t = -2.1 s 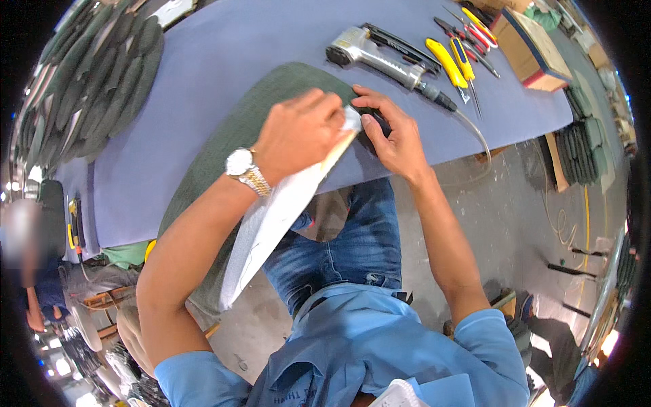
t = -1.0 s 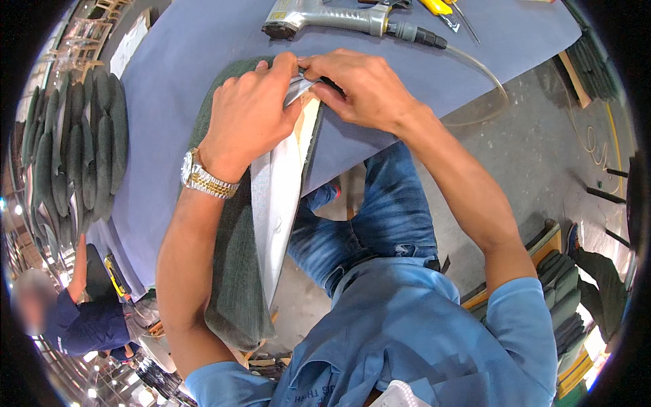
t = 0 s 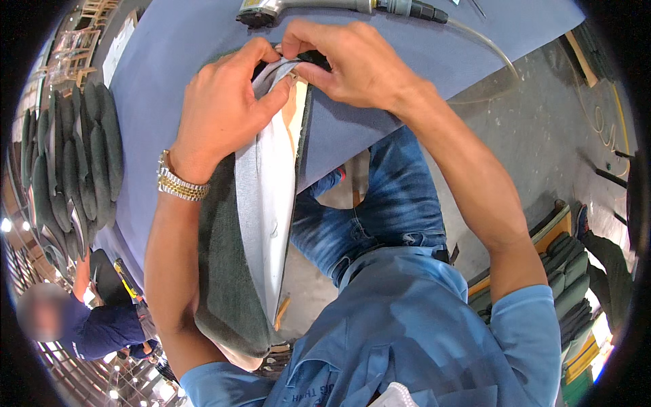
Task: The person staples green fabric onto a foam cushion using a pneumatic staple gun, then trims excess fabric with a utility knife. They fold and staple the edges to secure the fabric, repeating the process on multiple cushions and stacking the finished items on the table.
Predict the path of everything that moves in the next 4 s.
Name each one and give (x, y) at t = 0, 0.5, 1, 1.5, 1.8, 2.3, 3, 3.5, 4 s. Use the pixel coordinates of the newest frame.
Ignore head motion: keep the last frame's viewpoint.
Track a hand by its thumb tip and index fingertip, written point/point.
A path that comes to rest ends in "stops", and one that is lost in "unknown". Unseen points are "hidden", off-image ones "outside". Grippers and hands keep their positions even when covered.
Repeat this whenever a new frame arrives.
green fabric-covered cushion: (242, 203) (242, 196) (248, 190) (257, 199) (264, 200) (262, 201) (259, 203) (251, 201) (252, 202)
yellow and blue screwdriver: (477, 7) (477, 7) (477, 7) outside hidden (283, 2) (212, 85) (222, 20) hidden
left hand: (289, 78)/(274, 58) (292, 76)/(281, 56) (288, 78)/(278, 63) (296, 72)/(281, 58) (302, 74)/(289, 57) (296, 69)/(282, 56) (292, 67)/(283, 48) (302, 55)/(297, 29) (295, 66)/(286, 53)
right hand: (301, 70)/(291, 46) (297, 65)/(300, 40) (309, 81)/(298, 50) outside unknown

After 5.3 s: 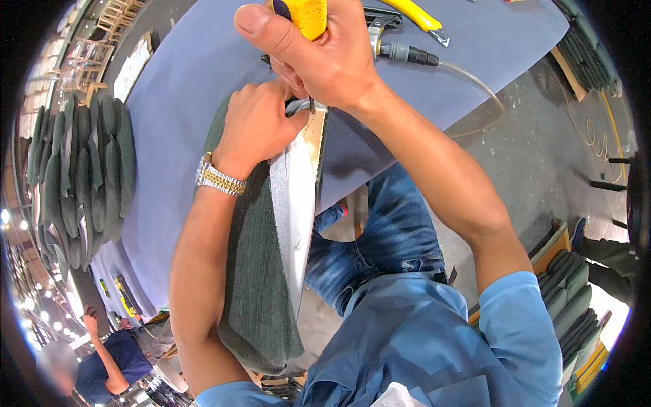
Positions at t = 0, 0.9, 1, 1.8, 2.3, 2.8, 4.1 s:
green fabric-covered cushion: (267, 224) (263, 214) (264, 214) (266, 196) (265, 194) (266, 238) (226, 199)
yellow and blue screwdriver: (305, 25) outside outside (437, 6) stops
left hand: (304, 111)/(293, 97) (327, 134)/(309, 97) (340, 141)/(322, 99) (327, 351)/(338, 306) unknown
right hand: (223, 36)/(248, 35) outside outside (241, 103)/(239, 75) (238, 98)/(242, 73) (253, 83)/(256, 55) (252, 76)/(249, 69)

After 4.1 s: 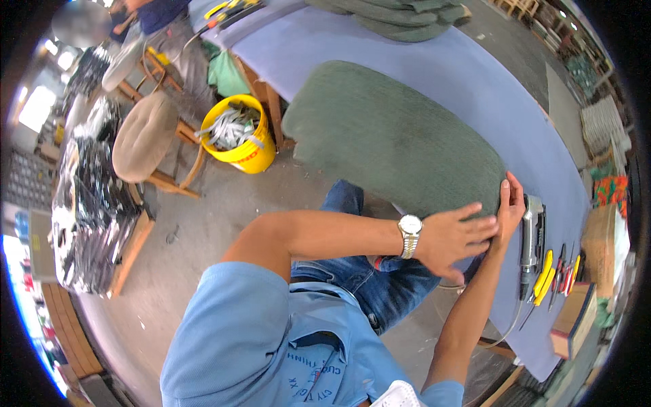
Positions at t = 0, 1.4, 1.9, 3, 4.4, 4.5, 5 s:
green fabric-covered cushion: (392, 142) (450, 131) outside outside stops
left hand: (459, 283)/(486, 243) (340, 68)/(338, 95) outside outside (306, 69)/(309, 64) (307, 62)/(310, 57) (301, 50)/(305, 49)
right hand: (507, 181)/(506, 173) (549, 177)/(545, 178) outside outside unknown

